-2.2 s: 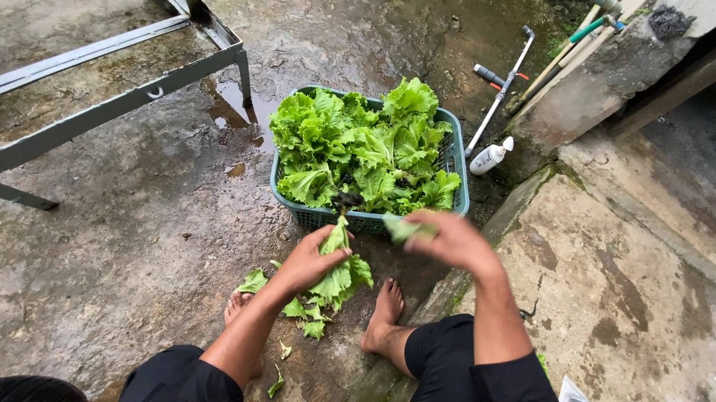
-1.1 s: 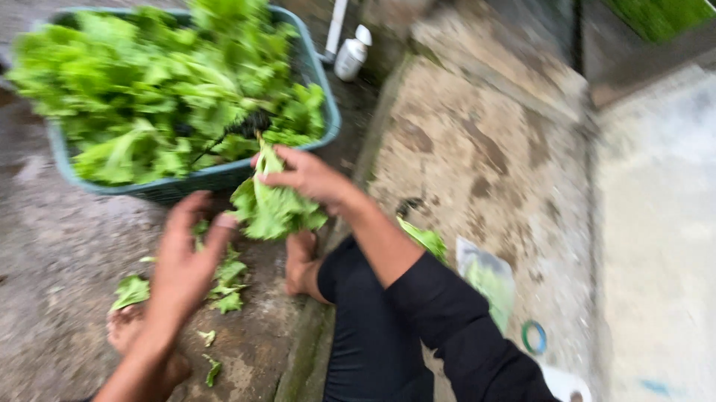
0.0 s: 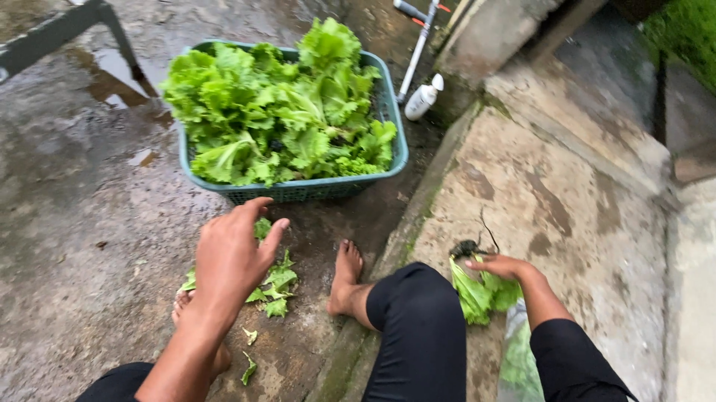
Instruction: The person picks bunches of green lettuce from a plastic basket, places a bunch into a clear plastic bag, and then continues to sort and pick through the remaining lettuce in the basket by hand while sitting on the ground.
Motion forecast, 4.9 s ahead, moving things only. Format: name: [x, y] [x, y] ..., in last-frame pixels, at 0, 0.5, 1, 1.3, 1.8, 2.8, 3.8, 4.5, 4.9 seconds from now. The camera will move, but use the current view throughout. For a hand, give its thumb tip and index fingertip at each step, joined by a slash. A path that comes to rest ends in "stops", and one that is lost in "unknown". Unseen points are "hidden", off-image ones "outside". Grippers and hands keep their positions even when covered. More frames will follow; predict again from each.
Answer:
green lettuce plant with roots: [328, 50] [328, 50] [328, 50] [327, 48] outside [321, 198] [351, 176] [352, 174] [358, 172]
left hand: [286, 226]/[270, 202] [296, 263]/[282, 223] [341, 262]/[338, 248] [367, 267]/[364, 256] [306, 271]/[278, 236] [258, 218]/[259, 218] [267, 198]/[266, 194] [306, 204]/[295, 188] [289, 207]/[293, 198]
right hand: [459, 262]/[483, 259] [419, 161]/[440, 117] [316, 74]/[322, 15] [327, 62]/[325, 29] outside [323, 180]/[329, 164] [370, 146]/[373, 139] [373, 147]/[373, 143] [378, 144]/[379, 141]

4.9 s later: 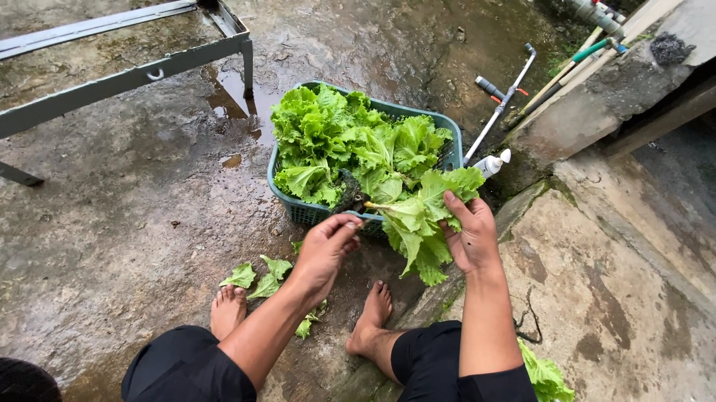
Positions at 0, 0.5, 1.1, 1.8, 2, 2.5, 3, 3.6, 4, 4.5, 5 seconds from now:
green lettuce plant with roots: [421, 212] [423, 212] [390, 224] [428, 211] [398, 225] [398, 226] [402, 225] [380, 235] [379, 233] [413, 212] [432, 197]
left hand: [352, 227]/[357, 220] [309, 273]/[311, 279] [360, 238]/[354, 230] [296, 294]/[288, 283] [311, 252]/[317, 235] [306, 238]/[312, 234] [282, 227]/[284, 225] [337, 255]/[343, 249] [346, 271]/[343, 268] [288, 222]/[290, 212] [310, 278]/[318, 281]
right hand: [446, 191]/[447, 189] [440, 194]/[442, 189] [395, 209]/[401, 201] [434, 201]/[441, 192] [404, 221]/[406, 209] [414, 236]/[422, 217] [415, 219]/[421, 208] [385, 237]/[385, 223] [390, 237]/[391, 223] [427, 204]/[433, 199] [466, 189]/[465, 189]

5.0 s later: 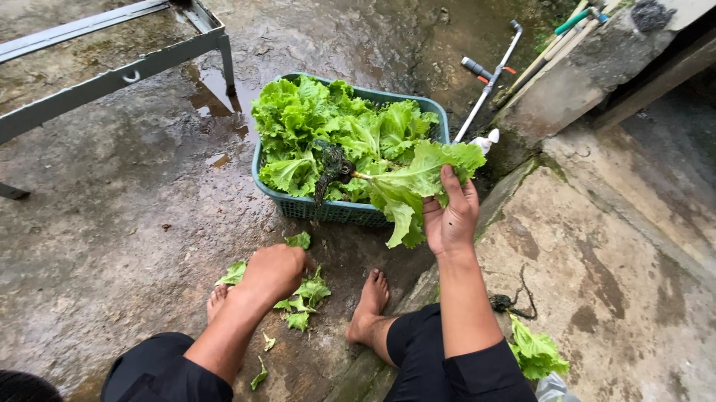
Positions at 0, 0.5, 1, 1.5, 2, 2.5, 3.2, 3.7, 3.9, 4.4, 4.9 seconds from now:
green lettuce plant with roots: [416, 183] [391, 193] [416, 189] [377, 192] [379, 194] [382, 202] [364, 201] [401, 186] [383, 188] [326, 215] [350, 267]
left hand: [302, 273]/[310, 275] [358, 238]/[357, 231] [298, 275]/[284, 261] [332, 200]/[330, 199] [331, 205]/[331, 205] [325, 233]/[325, 231] [328, 239]/[328, 241] [298, 271]/[300, 266] [349, 237]/[324, 214] [313, 202]/[296, 204] [359, 251]/[348, 237]
right hand: [449, 172]/[448, 172] [415, 170]/[420, 171] [431, 169]/[435, 169] [401, 182]/[404, 181] [406, 188]/[408, 178] [383, 198]/[389, 192] [376, 209]/[382, 203] [420, 171]/[423, 162] [418, 174]/[415, 171] [351, 206]/[356, 198] [328, 226]/[319, 223]

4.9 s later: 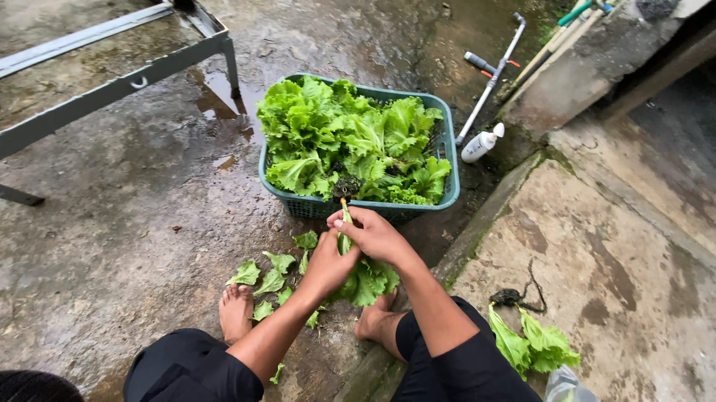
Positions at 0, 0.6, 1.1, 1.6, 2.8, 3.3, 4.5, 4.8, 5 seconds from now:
green lettuce plant with roots: [360, 262] [365, 236] [606, 298] [628, 375] [551, 347] stops
green lettuce plant with roots: [406, 125] [406, 125] [406, 125] [406, 125] [406, 125] [406, 125] [409, 130] [427, 128] [458, 107]
left hand: [369, 247]/[357, 233] [383, 264]/[355, 229] [338, 260]/[320, 218] [338, 275]/[337, 231] [333, 283]/[334, 249] [341, 285]/[333, 243] [257, 281]/[252, 274] [319, 305]/[312, 269] [343, 269]/[336, 233]
right hand: [338, 222]/[328, 220] [343, 218]/[347, 203] [564, 269]/[564, 264] [578, 330]/[579, 327] [482, 257]/[487, 236] [329, 170]/[340, 123] [413, 130]/[410, 121] [448, 115]/[451, 107] [483, 97]/[486, 89]

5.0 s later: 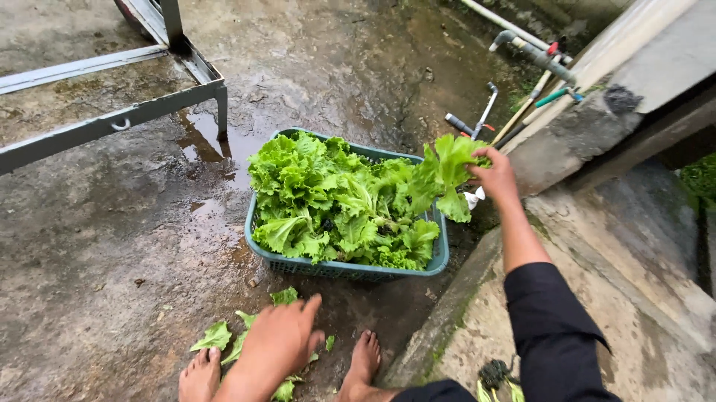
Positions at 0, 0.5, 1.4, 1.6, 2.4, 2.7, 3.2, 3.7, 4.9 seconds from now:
green lettuce plant with roots: [443, 174] [406, 225] [319, 260] [304, 252] [270, 238] [289, 250] [269, 240] [371, 263] [428, 248]
small torn lettuce leaf: hidden hidden hidden hidden hidden hidden [348, 322] [328, 372] [328, 372]
left hand: [323, 337]/[317, 296] [356, 309]/[309, 217] [304, 248]/[298, 227] [284, 245]/[298, 230] [228, 226]/[250, 210] [262, 237]/[252, 230] [251, 233]/[238, 234] [388, 340]/[323, 220] [313, 318]/[313, 312]
right hand: [466, 166]/[469, 159] [453, 205]/[459, 186] [350, 340]/[354, 265] [355, 323]/[383, 232] [361, 297]/[364, 274] [318, 319]/[323, 279] [357, 361]/[348, 327] [353, 293]/[346, 270] [422, 261]/[400, 247]

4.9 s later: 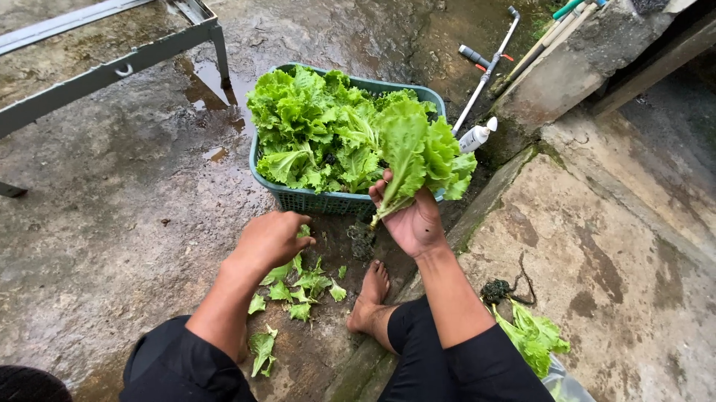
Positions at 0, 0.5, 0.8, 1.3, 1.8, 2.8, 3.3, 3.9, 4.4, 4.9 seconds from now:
green lettuce plant with roots: [416, 159] [384, 168] [316, 197] [368, 246] [515, 263] [511, 347] [508, 356] [535, 346] [392, 267] [342, 289]
green lettuce plant with roots: [504, 334] [504, 334] [504, 334] [504, 334] [504, 334] [495, 346] [492, 354] [519, 342] [375, 276] [324, 291]
left hand: [316, 237]/[317, 234] [340, 222]/[332, 207] [339, 240]/[306, 158] [378, 289]/[395, 230] [393, 305]/[401, 243] [322, 224]/[321, 182] [325, 229]/[325, 198] [324, 215]/[321, 194] [393, 235]/[355, 209] [345, 251]/[336, 236]
right hand: [415, 177]/[394, 166] [367, 190]/[365, 174] [315, 238]/[315, 208] [352, 217]/[327, 233] [501, 236]/[487, 221] [467, 313]/[519, 300] [468, 314]/[515, 303] [509, 303]/[535, 287] [352, 223]/[383, 199] [342, 228]/[342, 235]

